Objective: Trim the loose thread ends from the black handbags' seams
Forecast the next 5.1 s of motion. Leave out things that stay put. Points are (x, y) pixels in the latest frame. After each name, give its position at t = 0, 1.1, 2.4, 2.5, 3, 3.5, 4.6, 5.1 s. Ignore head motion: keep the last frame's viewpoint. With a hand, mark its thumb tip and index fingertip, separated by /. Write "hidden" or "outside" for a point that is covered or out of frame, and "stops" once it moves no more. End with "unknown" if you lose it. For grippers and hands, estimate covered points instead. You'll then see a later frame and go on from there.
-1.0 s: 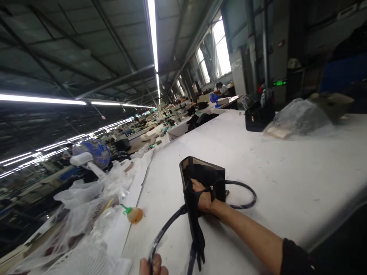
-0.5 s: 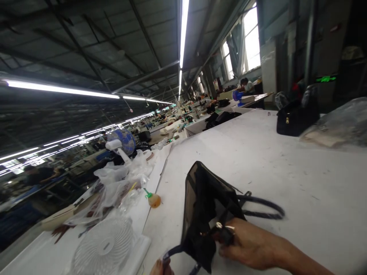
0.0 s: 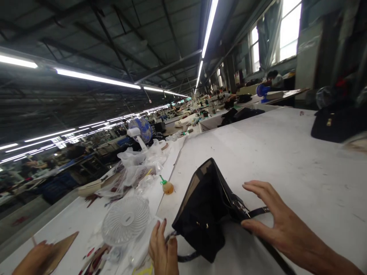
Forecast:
black handbag with two handles: (205, 210) (240, 222) (241, 224) (242, 224) (244, 224) (247, 223) (247, 221) (243, 224)
left hand: (172, 231)/(167, 221) (204, 197)/(200, 186) (201, 194)/(205, 192) (202, 195)/(205, 193) (206, 192)/(206, 190) (214, 191)/(212, 192) (229, 189)/(229, 188) (233, 185)/(232, 192)
right hand: (247, 217)/(246, 188) (250, 202)/(250, 205) (219, 187)/(224, 191) (219, 187)/(225, 191) (229, 184)/(234, 189) (232, 182)/(238, 187) (245, 174)/(248, 178) (258, 177)/(259, 180)

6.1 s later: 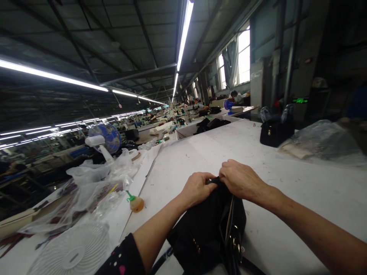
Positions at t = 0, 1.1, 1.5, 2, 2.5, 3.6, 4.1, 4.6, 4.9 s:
black handbag with two handles: (211, 228) (200, 209) (201, 211) (198, 207) (201, 203) (201, 207) stops
left hand: (215, 186)/(218, 183) (178, 185)/(174, 180) (183, 178)/(186, 172) (179, 180)/(177, 178) (181, 175)/(181, 177) (185, 171)/(184, 174) stops
right hand: (222, 176)/(224, 181) (214, 196)/(216, 178) (212, 189)/(210, 174) (213, 185)/(210, 175) (215, 179)/(213, 175) (213, 175)/(213, 174) (214, 176)/(214, 173) (213, 174)/(212, 173) (212, 173)/(211, 174)

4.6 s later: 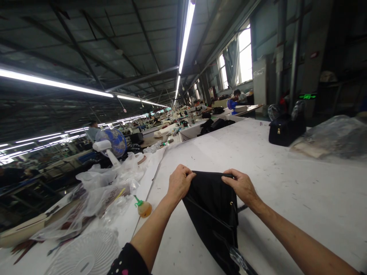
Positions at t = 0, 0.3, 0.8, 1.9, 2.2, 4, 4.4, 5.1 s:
black handbag with two handles: (213, 214) (213, 214) (212, 214) (212, 212) (213, 212) (217, 211) (226, 216) (228, 216)
left hand: (194, 174)/(193, 177) (194, 174)/(192, 177) (192, 174)/(191, 178) (191, 174)/(189, 177) (191, 173)/(189, 177) (192, 196)/(195, 179) (193, 194)/(197, 182) (199, 185)/(198, 177)
right hand: (224, 178)/(223, 177) (223, 177)/(222, 177) (218, 175)/(216, 177) (207, 172)/(207, 175) (203, 172)/(202, 174) (202, 181)/(205, 184) (214, 175)/(214, 178) (213, 175)/(211, 178)

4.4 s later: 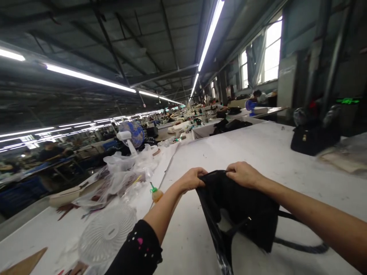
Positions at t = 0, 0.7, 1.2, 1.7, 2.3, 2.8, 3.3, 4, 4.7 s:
black handbag with two handles: (236, 212) (239, 213) (237, 212) (237, 211) (238, 210) (238, 211) (224, 210) (226, 210) (222, 211)
left hand: (205, 187)/(210, 178) (212, 180)/(212, 173) (214, 175)/(212, 173) (214, 174)/(213, 173) (213, 172)/(212, 173) (216, 175)/(213, 170) (208, 179)/(210, 175) (214, 175)/(212, 175) (216, 175)/(212, 176)
right hand: (228, 173)/(227, 176) (226, 173)/(225, 175) (225, 172)/(225, 175) (221, 173)/(220, 174) (221, 173)/(220, 174) (219, 171)/(216, 169) (225, 170)/(222, 169) (221, 172)/(222, 170) (221, 171)/(219, 170)

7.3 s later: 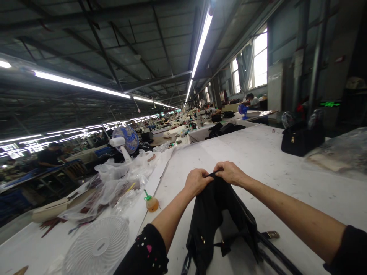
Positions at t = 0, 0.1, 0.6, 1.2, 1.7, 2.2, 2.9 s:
right hand: (218, 174)/(215, 173) (219, 175)/(215, 172) (222, 177)/(218, 173) (223, 180)/(218, 175) (220, 179)/(218, 175) stops

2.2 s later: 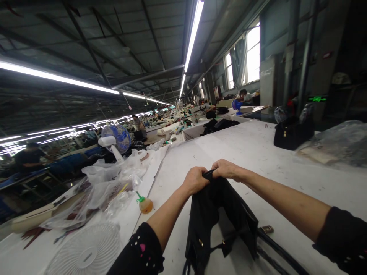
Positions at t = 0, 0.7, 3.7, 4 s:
black handbag with two handles: (218, 214) (217, 214) (245, 163) hidden
right hand: (215, 177)/(213, 175) (214, 175)/(213, 175) (252, 169)/(254, 172) (253, 186)/(255, 183)

